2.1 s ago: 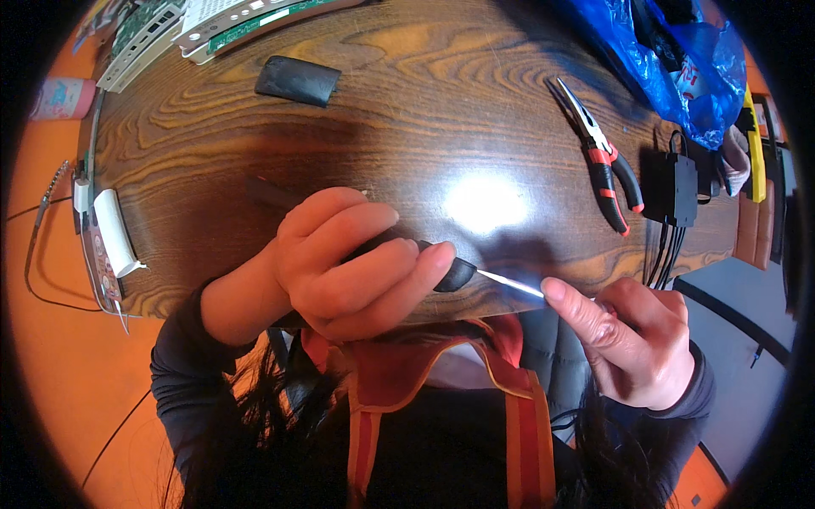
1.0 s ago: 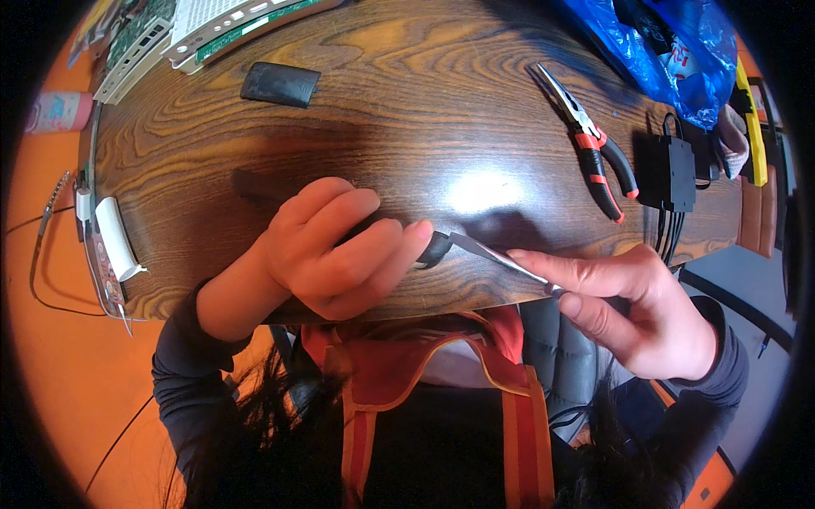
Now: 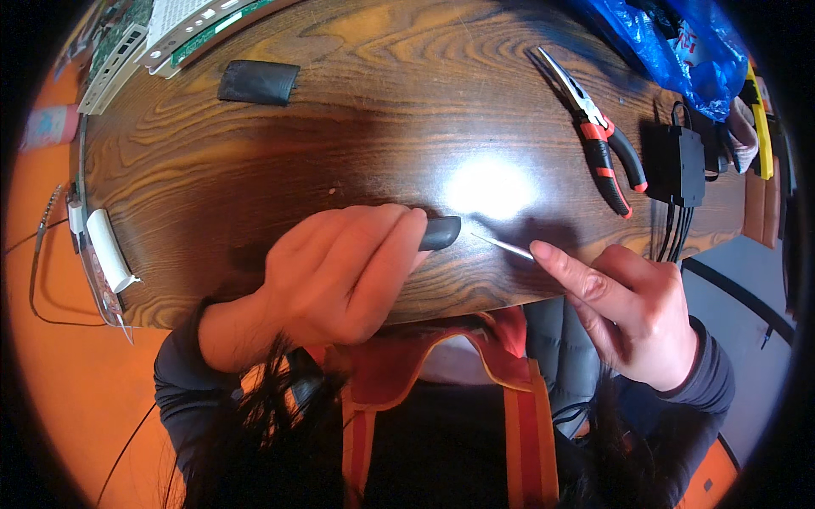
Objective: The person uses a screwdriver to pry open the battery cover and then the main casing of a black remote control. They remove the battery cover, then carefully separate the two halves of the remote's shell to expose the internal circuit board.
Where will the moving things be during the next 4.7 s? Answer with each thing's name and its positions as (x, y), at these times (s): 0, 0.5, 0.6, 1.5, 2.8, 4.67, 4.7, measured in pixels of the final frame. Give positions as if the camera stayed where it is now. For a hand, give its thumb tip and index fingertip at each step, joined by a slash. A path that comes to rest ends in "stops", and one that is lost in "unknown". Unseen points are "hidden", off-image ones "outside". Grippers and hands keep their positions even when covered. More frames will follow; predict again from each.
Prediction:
black remote control: (350, 244) (333, 244) (331, 245) (330, 247) (327, 249) stops
red-handled flathead screwdriver: (550, 265) (538, 253) (535, 251) (537, 246) (539, 236) (524, 222) (526, 223)
left hand: (401, 250)/(415, 213) (385, 240)/(367, 207) (380, 233)/(364, 214) (377, 230)/(362, 240) (374, 230)/(357, 242) (360, 241)/(352, 242) (359, 240)/(352, 241)
right hand: (583, 291)/(542, 247) (575, 279)/(526, 237) (573, 275)/(520, 234) (579, 267)/(518, 228) (580, 260)/(512, 220) (587, 234)/(502, 209) (588, 236)/(502, 210)

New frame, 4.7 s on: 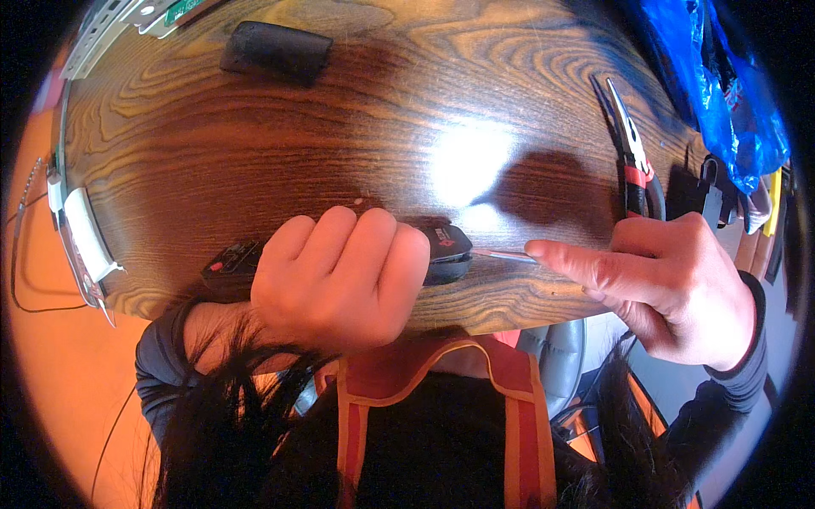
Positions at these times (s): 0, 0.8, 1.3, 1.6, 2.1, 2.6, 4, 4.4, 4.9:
black remote control: (339, 258) (328, 266) (334, 268) (349, 254) (391, 120) (326, 150) (293, 111) (268, 112) (280, 173)
red-handled flathead screwdriver: (560, 261) (589, 325) (578, 251) (449, 228) (563, 168) (502, 173) (601, 269) (582, 246) (575, 254)
left hand: (380, 250)/(375, 255) (411, 282)/(360, 233) (377, 288)/(388, 277) (441, 300)/(433, 259) (392, 234)/(359, 186) (391, 225)/(376, 123) (328, 139)/(332, 66) (345, 178)/(315, 48) (387, 246)/(314, 92)
right hand: (613, 281)/(545, 249) (624, 336)/(583, 325) (558, 333)/(564, 168) (441, 336)/(447, 227) (518, 291)/(544, 147) (470, 321)/(499, 133) (612, 298)/(591, 272) (614, 273)/(584, 252) (602, 293)/(566, 247)

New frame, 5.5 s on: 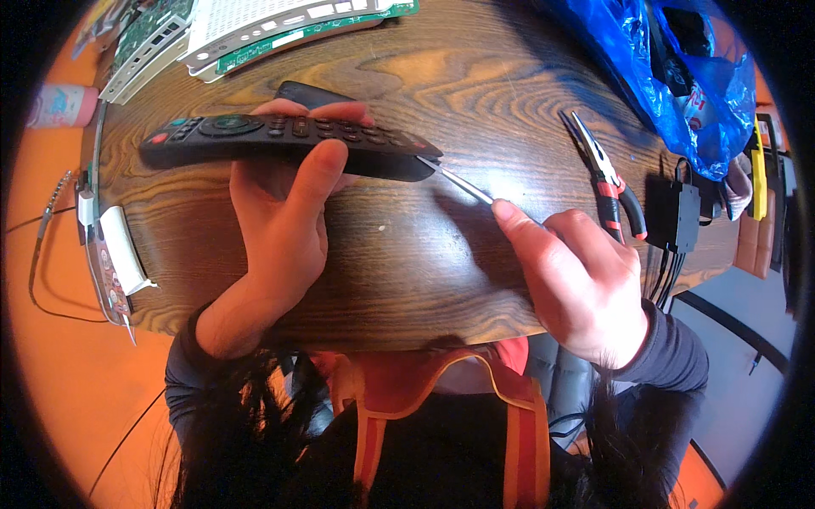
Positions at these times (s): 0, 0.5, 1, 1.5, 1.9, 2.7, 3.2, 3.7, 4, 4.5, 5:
black remote control: (295, 137) (324, 149) (315, 150) (318, 151) (332, 148) (325, 148) (280, 140) (287, 143) (282, 140) (269, 127) (284, 123)
red-handled flathead screwdriver: (507, 211) (576, 252) (554, 250) (551, 261) (556, 241) (548, 270) (581, 255) (550, 251) (543, 219) (508, 202) (526, 210)
left hand: (331, 155)/(306, 106) (254, 130)/(333, 100) (297, 178)/(359, 77) (339, 207)/(360, 81) (389, 215)/(371, 101) (355, 201)/(374, 85) (360, 174)/(318, 90) (368, 200)/(323, 83) (372, 190)/(313, 79) (348, 153)/(319, 88) (369, 181)/(325, 76)
right hand: (551, 254)/(509, 213) (591, 288)/(569, 254) (575, 288)/(547, 246) (574, 300)/(544, 259) (584, 272)/(548, 238) (562, 302)/(542, 263) (605, 283)/(579, 252) (581, 281)/(539, 248) (581, 259)/(539, 215) (554, 237)/(504, 198) (567, 239)/(532, 207)

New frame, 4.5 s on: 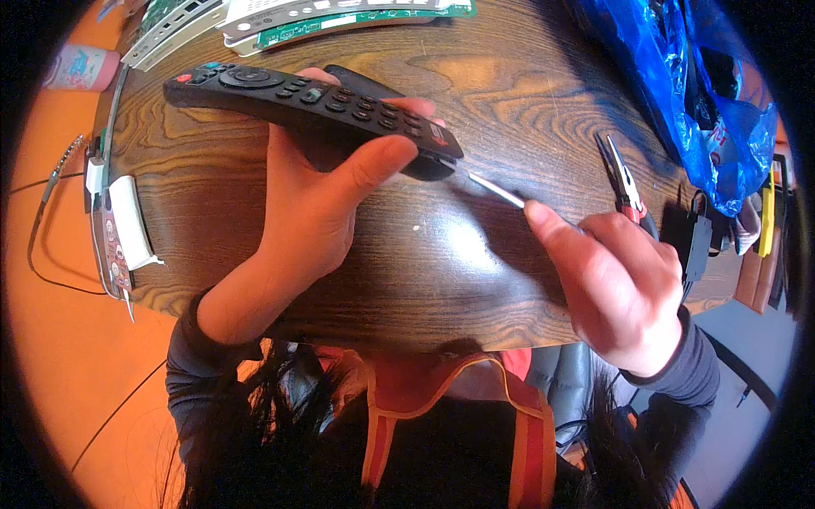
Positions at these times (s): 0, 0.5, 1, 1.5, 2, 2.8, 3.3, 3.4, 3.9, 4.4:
black remote control: (316, 109) (333, 107) (321, 108) (322, 107) (325, 107) (360, 98) (374, 95) (373, 95) (347, 100) (332, 101)
red-handled flathead screwdriver: (545, 216) (563, 226) (559, 237) (551, 211) (565, 216) (592, 243) (599, 242) (599, 244) (574, 226) (634, 230)
left hand: (403, 148)/(369, 76) (419, 179)/(380, 66) (418, 175)/(349, 79) (423, 166)/(362, 86) (408, 162)/(375, 83) (452, 187)/(392, 80) (461, 193)/(401, 81) (461, 193)/(401, 82) (436, 176)/(378, 78) (422, 157)/(369, 68)
right hand: (582, 254)/(546, 213) (596, 259)/(572, 225) (606, 279)/(557, 223) (562, 232)/(533, 198) (607, 256)/(567, 205) (594, 267)/(576, 237) (598, 268)/(587, 242) (598, 269)/(585, 240) (595, 258)/(560, 213) (642, 269)/(632, 224)

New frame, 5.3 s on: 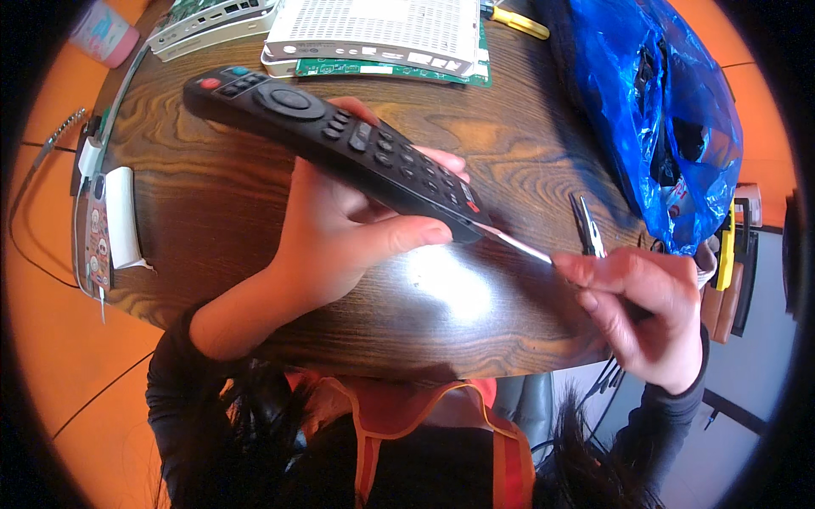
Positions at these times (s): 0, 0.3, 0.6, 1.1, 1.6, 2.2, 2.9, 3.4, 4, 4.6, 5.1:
black remote control: (350, 148) (337, 139) (348, 147) (376, 155) (382, 162) (379, 167) (402, 159) (391, 145) (395, 156) (375, 134) (309, 139)
red-handled flathead screwdriver: (563, 266) (548, 251) (525, 261) (566, 270) (564, 286) (590, 294) (566, 202) (611, 266) (572, 278) (557, 237) (452, 271)
left hand: (437, 232)/(386, 117) (429, 216)/(385, 104) (436, 207)/(396, 120) (359, 156)/(418, 128) (351, 175)/(424, 121) (367, 233)/(423, 120) (358, 143)/(405, 109) (328, 122)/(363, 119) (318, 117)/(370, 124) (319, 110)/(371, 112) (278, 77)/(306, 77)
right hand: (581, 294)/(562, 261) (581, 282)/(553, 250) (545, 281)/(523, 258) (575, 302)/(558, 263) (575, 333)/(559, 283) (581, 311)/(587, 260) (484, 239)/(527, 192) (606, 278)/(615, 235) (579, 297)/(567, 262) (573, 268)/(553, 224) (464, 286)/(434, 267)

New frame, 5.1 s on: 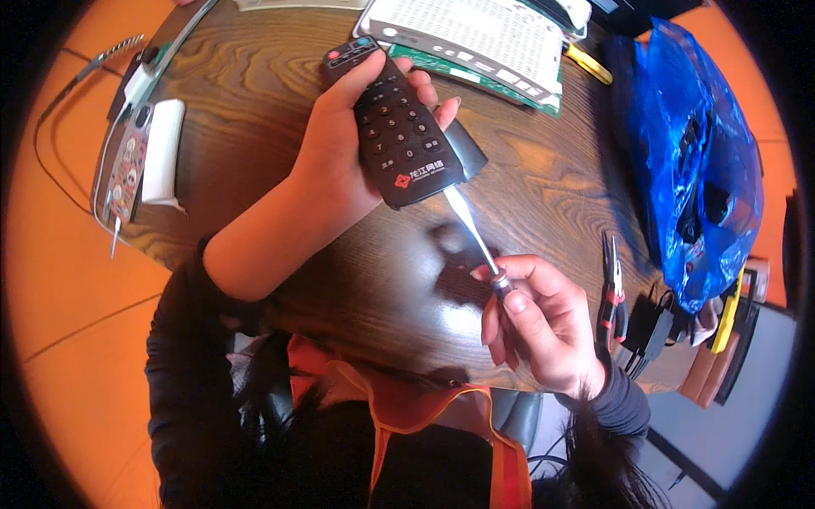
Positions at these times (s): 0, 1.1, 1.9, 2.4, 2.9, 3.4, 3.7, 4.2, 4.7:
black remote control: (388, 121) (371, 101) (428, 89) (415, 82) (424, 85) (415, 92) (437, 107) (429, 106) (446, 130)
red-handled flathead screwdriver: (498, 276) (468, 267) (511, 270) (507, 263) (529, 263) (518, 255) (511, 267) (521, 260) (512, 273)
left hand: (374, 54)/(398, 62) (304, 24)/(366, 42) (459, 150)/(464, 45) (463, 134)/(454, 48) (464, 169)/(440, 66) (481, 175)/(435, 82) (481, 195)/(466, 92) (487, 203)/(453, 84) (488, 249)/(482, 108)
right hand: (509, 292)/(480, 269) (465, 281)/(445, 270) (531, 271)/(479, 283) (525, 263)/(474, 276) (542, 247)/(504, 289) (498, 252)/(499, 237) (494, 274)/(499, 281) (500, 259)/(511, 263) (492, 279)/(500, 282)

